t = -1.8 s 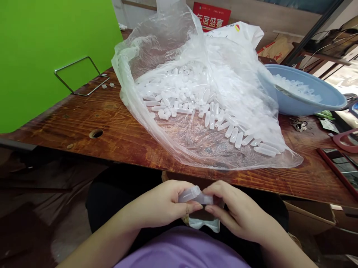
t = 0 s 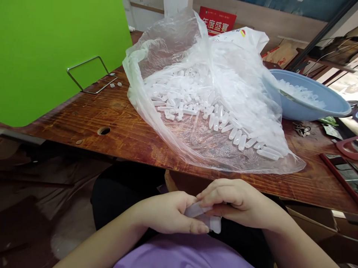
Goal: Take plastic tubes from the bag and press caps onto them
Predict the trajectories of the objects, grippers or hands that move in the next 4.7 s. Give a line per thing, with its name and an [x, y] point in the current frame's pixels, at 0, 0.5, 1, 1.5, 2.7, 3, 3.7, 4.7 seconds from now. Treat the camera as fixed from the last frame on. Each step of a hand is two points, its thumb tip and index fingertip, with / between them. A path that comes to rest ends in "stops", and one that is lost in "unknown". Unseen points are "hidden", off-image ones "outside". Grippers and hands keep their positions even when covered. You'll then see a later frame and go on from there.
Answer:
pair of translucent plastic tubes: [199, 213] [202, 211] [200, 208] [195, 193] hidden hidden hidden hidden
translucent plastic tube: [242, 144] [242, 144] [242, 144] [245, 142] [210, 191] [207, 182] [192, 183] [197, 186]
left hand: [212, 233]/[195, 232] [212, 225]/[200, 226] [208, 218]/[204, 220] [196, 213]/[198, 187] [207, 195]/[213, 186] [199, 188]/[206, 179] [200, 186]/[202, 191] [199, 191]/[205, 185]
right hand: [206, 217]/[198, 211] [212, 197]/[214, 206] [206, 207]/[209, 212] [249, 151]/[239, 147] [214, 194]/[218, 192] [220, 189]/[222, 176] [222, 178]/[219, 172] [208, 186]/[211, 187]

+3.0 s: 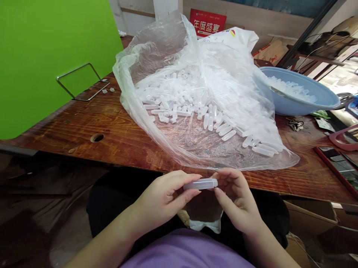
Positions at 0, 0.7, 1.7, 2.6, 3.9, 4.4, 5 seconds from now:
translucent plastic tube: [201, 184] [186, 185] [191, 188] [189, 196] [198, 198] [195, 202] [194, 200]
left hand: [194, 190]/[201, 180] [194, 188]/[198, 193] [195, 193]/[200, 187] [200, 203]/[201, 205] [195, 198]/[205, 185] [199, 203]/[205, 186] [198, 204]/[204, 187]
right hand: [215, 189]/[216, 176] [216, 178]/[213, 172] [202, 187]/[205, 189] [217, 180]/[215, 194] [210, 197]/[208, 202] [211, 193]/[210, 201] [202, 196]/[205, 202]

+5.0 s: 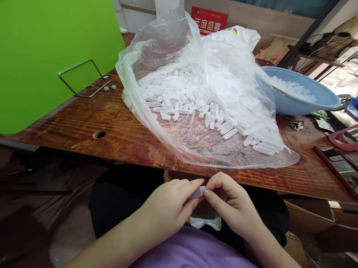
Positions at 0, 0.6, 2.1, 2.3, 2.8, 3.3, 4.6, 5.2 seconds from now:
translucent plastic tube: [196, 194] [169, 178] [204, 198] [202, 195] [202, 197] [202, 194] [177, 174] [182, 179]
small white plastic cap: hidden hidden [215, 197] [211, 195] [210, 197] [207, 194] [185, 169] [189, 176]
left hand: [200, 198]/[206, 183] [176, 178]/[175, 185] [210, 220]/[214, 221] [200, 203]/[206, 207] [197, 199]/[202, 202] [195, 192]/[196, 196] [182, 178]/[187, 173] [186, 183]/[190, 184]
right hand: [204, 191]/[207, 197] [157, 116]/[152, 115] [206, 206]/[212, 200] [220, 208]/[210, 193] [212, 202]/[204, 197] [208, 199]/[204, 200] [177, 118]/[172, 117] [175, 122]/[179, 118]

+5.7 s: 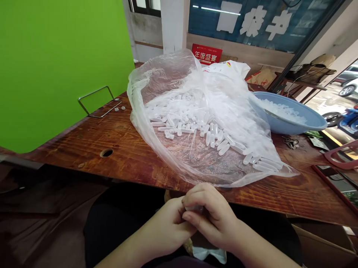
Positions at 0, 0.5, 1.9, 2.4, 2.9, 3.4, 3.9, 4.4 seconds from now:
translucent plastic tube: [193, 212] [202, 226] [211, 232] [203, 216] hidden hidden hidden hidden
small white plastic cap: [189, 164] [211, 225] hidden hidden hidden hidden hidden hidden
left hand: [208, 223]/[206, 225] [209, 247]/[201, 244] [205, 240]/[207, 250] [197, 231]/[196, 217] [215, 143]/[213, 139] [195, 151]/[193, 145] [189, 141]/[189, 139] [196, 138]/[192, 134]
right hand: [187, 218]/[183, 211] [214, 238]/[201, 225] [205, 230]/[220, 245] [204, 214]/[217, 221] [211, 128]/[206, 128] [193, 137]/[196, 135] [195, 133]/[198, 134] [228, 175]/[222, 171]

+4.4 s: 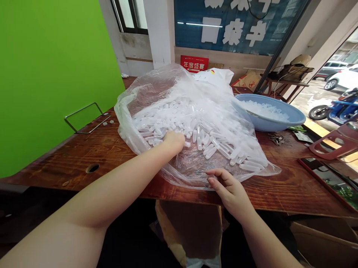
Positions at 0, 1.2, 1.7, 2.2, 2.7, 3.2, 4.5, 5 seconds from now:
bunch of capped plastic tubes: [186, 144] [203, 197] hidden hidden hidden hidden hidden hidden
small white plastic cap: [210, 176] [222, 175] [221, 171] [228, 170] [210, 183] [200, 208] [205, 208] [191, 209]
translucent plastic tube: hidden hidden hidden [223, 154] [195, 181] [192, 205] [189, 209] [180, 212]
left hand: [183, 144]/[180, 141] [193, 197]/[197, 193] [185, 236]/[188, 229] [215, 156]/[217, 156] [195, 183]/[195, 173] [193, 198]/[194, 207] [193, 215]/[196, 211] [179, 220]/[188, 214]
right hand: [209, 179]/[205, 175] [226, 176]/[220, 173] [222, 175]/[219, 166] [229, 175]/[228, 167] [209, 188]/[206, 177] [210, 223]/[197, 215] [201, 209]/[202, 215] [178, 163]/[187, 172]

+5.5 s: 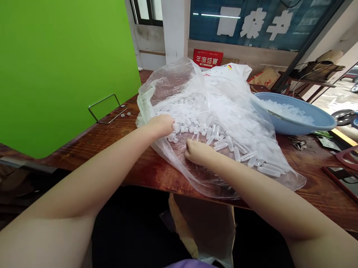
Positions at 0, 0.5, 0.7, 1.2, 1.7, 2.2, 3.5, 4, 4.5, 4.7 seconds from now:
small white plastic cap: hidden [210, 171] [217, 172] [232, 195] [230, 208] [229, 205] [205, 219] hidden hidden hidden
pair of translucent plastic tubes: [173, 126] [174, 139] [177, 141] [205, 187] [206, 198] [206, 198] [201, 221] hidden hidden hidden
small white plastic cap: hidden hidden hidden hidden hidden hidden [185, 147] [191, 152] [217, 175] [225, 175]
translucent plastic tube: hidden hidden hidden hidden hidden hidden hidden [180, 132] [186, 132] [194, 132]
left hand: [172, 128]/[171, 129] [172, 138]/[175, 137] [178, 133]/[180, 125] [216, 185]/[209, 182] [218, 197]/[212, 198] [215, 192]/[210, 195] [201, 242]/[205, 207] [182, 129]/[177, 131] [191, 132]/[185, 127] [197, 138]/[194, 129]
right hand: [187, 150]/[187, 149] [209, 175]/[207, 170] [216, 178]/[214, 166] [228, 200]/[235, 193] [228, 215]/[225, 206] [228, 214]/[227, 209] [185, 148]/[186, 146] [191, 154]/[190, 153] [217, 180]/[213, 172] [224, 180]/[222, 169]

